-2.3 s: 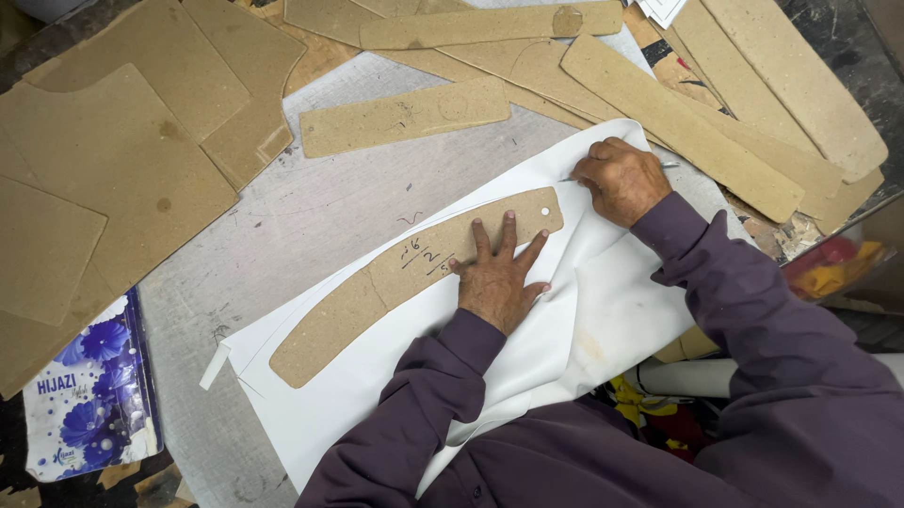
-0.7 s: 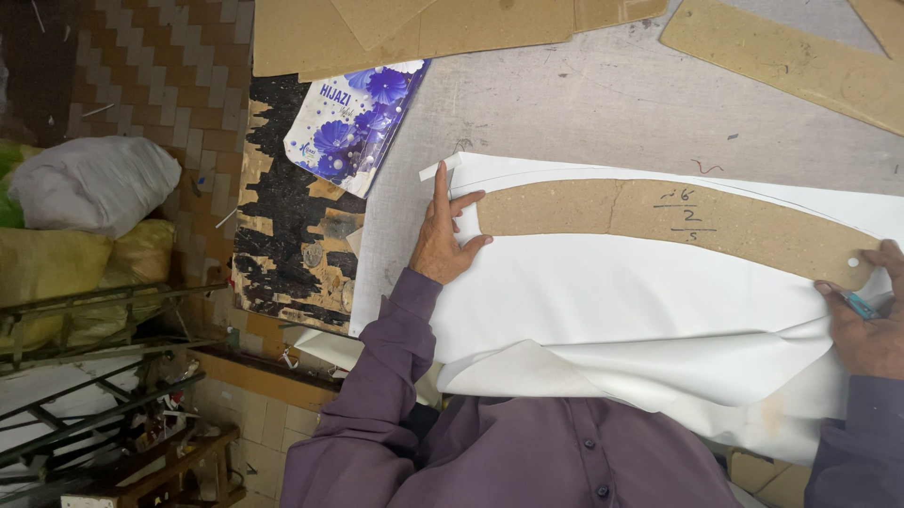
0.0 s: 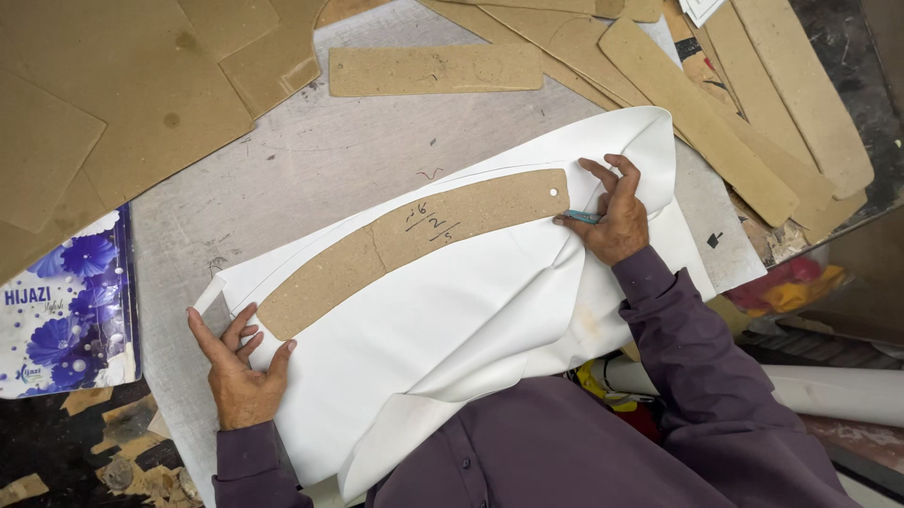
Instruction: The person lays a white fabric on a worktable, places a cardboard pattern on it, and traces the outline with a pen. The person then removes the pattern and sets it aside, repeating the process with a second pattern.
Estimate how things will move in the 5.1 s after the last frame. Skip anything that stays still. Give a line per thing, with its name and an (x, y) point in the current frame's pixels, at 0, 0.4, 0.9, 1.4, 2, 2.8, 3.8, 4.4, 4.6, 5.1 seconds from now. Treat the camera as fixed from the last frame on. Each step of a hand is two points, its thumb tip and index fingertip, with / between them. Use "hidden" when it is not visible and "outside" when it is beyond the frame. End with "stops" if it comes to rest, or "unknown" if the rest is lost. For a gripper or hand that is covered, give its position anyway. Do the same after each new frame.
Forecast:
curved cardboard pattern: (407, 231) (408, 234) (412, 218) (412, 218) (412, 218) (412, 218) (412, 218) (426, 224) (435, 225) (427, 225)
teal utility knife: (582, 217) (581, 218) (596, 217) (578, 189) (581, 194) (577, 196) (580, 246) (599, 200) (579, 196) (580, 197)
left hand: (289, 342)/(187, 308) (287, 343)/(187, 311) (401, 286)/(385, 248) (549, 169)/(590, 113) (556, 170)/(588, 101) (560, 168)/(582, 100) (559, 168)/(581, 104) (326, 287)/(314, 270) (285, 360)/(226, 353) (300, 336)/(240, 327)
right hand: (560, 219)/(610, 160) (558, 222)/(595, 160) (587, 197)/(587, 179) (571, 193)/(580, 168) (575, 196)/(581, 171) (572, 196)/(576, 178) (575, 246)/(580, 227) (569, 219)/(584, 184) (555, 223)/(573, 189) (553, 220)/(569, 186)

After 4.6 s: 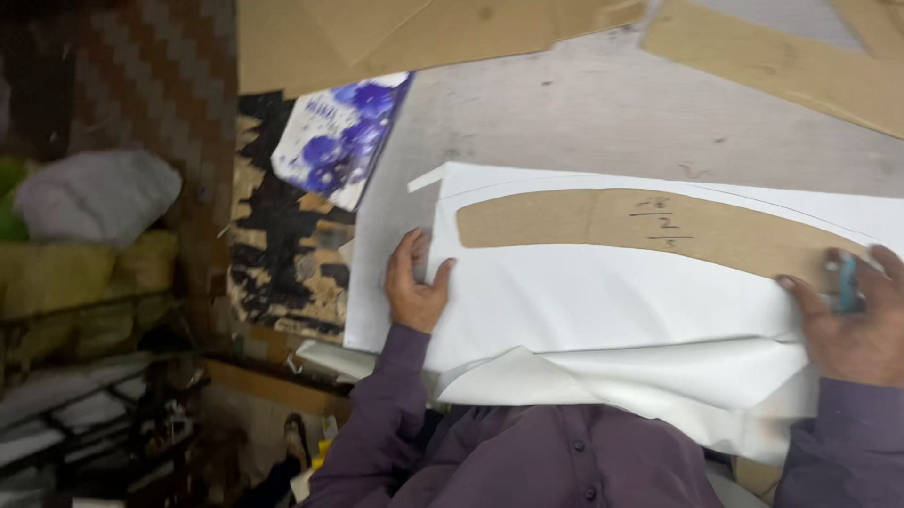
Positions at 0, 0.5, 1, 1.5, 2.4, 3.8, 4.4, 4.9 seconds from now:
teal utility knife: (847, 282) (844, 283) (851, 282) (857, 281) (464, 268) (519, 261) (521, 250) (631, 253)
left hand: (452, 261)/(419, 229) (472, 249)/(438, 215) (466, 249)/(416, 210) (443, 238)/(386, 195) (440, 246)/(458, 216) (481, 223)/(506, 210) (510, 214)/(550, 212) (497, 212)/(539, 215)
right hand: (789, 293)/(845, 270) (786, 288)/(839, 264) (788, 285)/(840, 266) (790, 277)/(837, 266) (458, 268)/(457, 240) (498, 270)/(475, 253) (497, 262)/(479, 249) (601, 253)/(579, 241)

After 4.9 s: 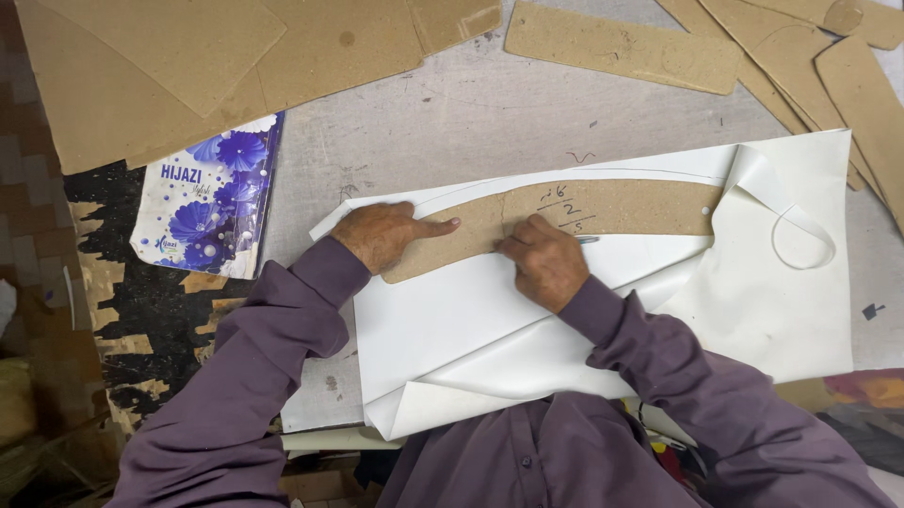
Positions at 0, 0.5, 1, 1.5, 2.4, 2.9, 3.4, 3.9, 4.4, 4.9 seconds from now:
teal utility knife: (551, 244) (595, 237) (701, 246) (748, 185) (864, 232) (664, 236) (679, 234) (751, 255) (787, 263) (695, 219)
left hand: (413, 238)/(456, 230) (533, 276)/(554, 211) (525, 276)/(553, 214) (672, 336)/(695, 293) (737, 336)/(743, 292) (665, 298)/(641, 277) (669, 293)/(595, 222) (660, 297)/(587, 225) (658, 296)/(592, 222) (591, 275)/(554, 224)
right hand: (524, 252)/(501, 245) (569, 248)/(550, 239) (672, 243)/(654, 232) (768, 211)/(736, 168) (856, 255)/(838, 220) (636, 239)/(621, 229) (647, 242)/(626, 234) (720, 253)/(700, 239) (748, 260)/(740, 244) (666, 243)/(690, 198)

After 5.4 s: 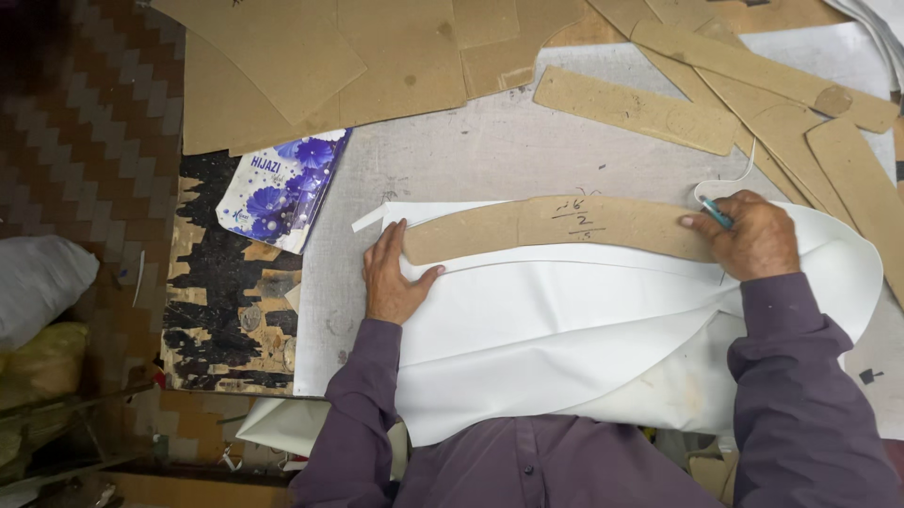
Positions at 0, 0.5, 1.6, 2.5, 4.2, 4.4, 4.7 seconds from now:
curved cardboard pattern: (565, 220) (601, 128) stops
teal utility knife: (716, 213) (697, 222) (744, 156) (705, 163) hidden (839, 79) (812, 92)
curved white fabric strip: hidden (530, 230) (554, 191) (541, 208) hidden outside outside
left hand: (440, 272)/(400, 221) (427, 258)/(411, 224) (399, 260)/(402, 253) (410, 274)/(407, 280) (418, 281)/(416, 277) stops
right hand: (680, 229)/(709, 214) (660, 245)/(688, 217) (682, 171)/(698, 165) (661, 172)/(669, 173) unknown

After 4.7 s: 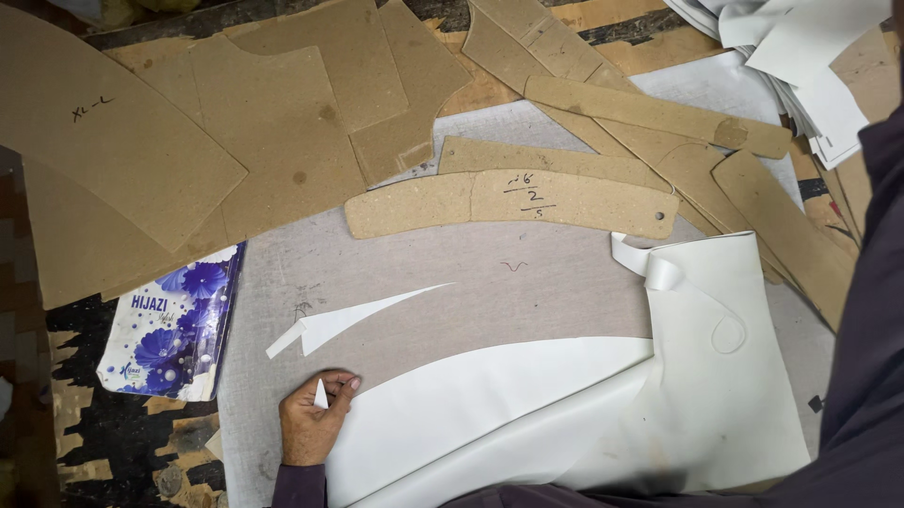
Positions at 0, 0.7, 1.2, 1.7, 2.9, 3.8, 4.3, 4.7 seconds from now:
curved cardboard pattern: (514, 196) (514, 196) (507, 193) (466, 235) (259, 109) stops
teal utility knife: (710, 127) (654, 166) (573, 181) (567, 226) (368, 235) (792, 310) (797, 299) (791, 302)
large white fabric sheet: (565, 409) (565, 409) (544, 412) (553, 410) (508, 400) (548, 408) (556, 406) (559, 408)
thin tapered white fabric scrap: (343, 317) (343, 317) (343, 317) (343, 317) (327, 270) hidden hidden hidden
left hand: (357, 384)/(353, 380) (352, 381)/(349, 376) (387, 442)/(364, 403) outside/(416, 478) outside (330, 392)/(323, 386) (327, 418)/(307, 391) (329, 412)/(295, 399)

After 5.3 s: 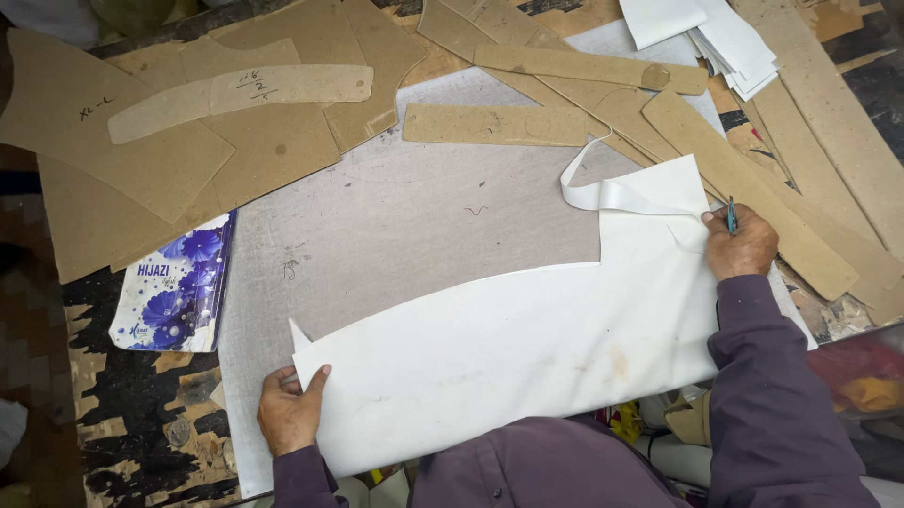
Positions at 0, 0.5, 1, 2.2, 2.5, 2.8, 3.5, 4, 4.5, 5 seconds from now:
teal utility knife: (732, 219) (748, 224) (710, 104) (664, 164) stops
large white fabric sheet: (530, 339) (525, 342) (489, 304) (482, 317) (476, 316) (465, 311) stops
left hand: (327, 373)/(293, 376) (301, 389)/(288, 398) (235, 280)/(226, 300) (280, 365)/(263, 354) (273, 360)/(262, 353) (265, 358)/(262, 352) (265, 358)/(268, 343) (300, 338)/(270, 334) (296, 337)/(268, 334) (270, 332)/(265, 326)
right hand: (700, 211)/(712, 218) (729, 200)/(739, 213) (690, 82)/(699, 85) (701, 324)/(713, 333) (702, 320)/(710, 323) (653, 315)/(664, 292) (584, 253)/(610, 188) (580, 240)/(609, 178) stops

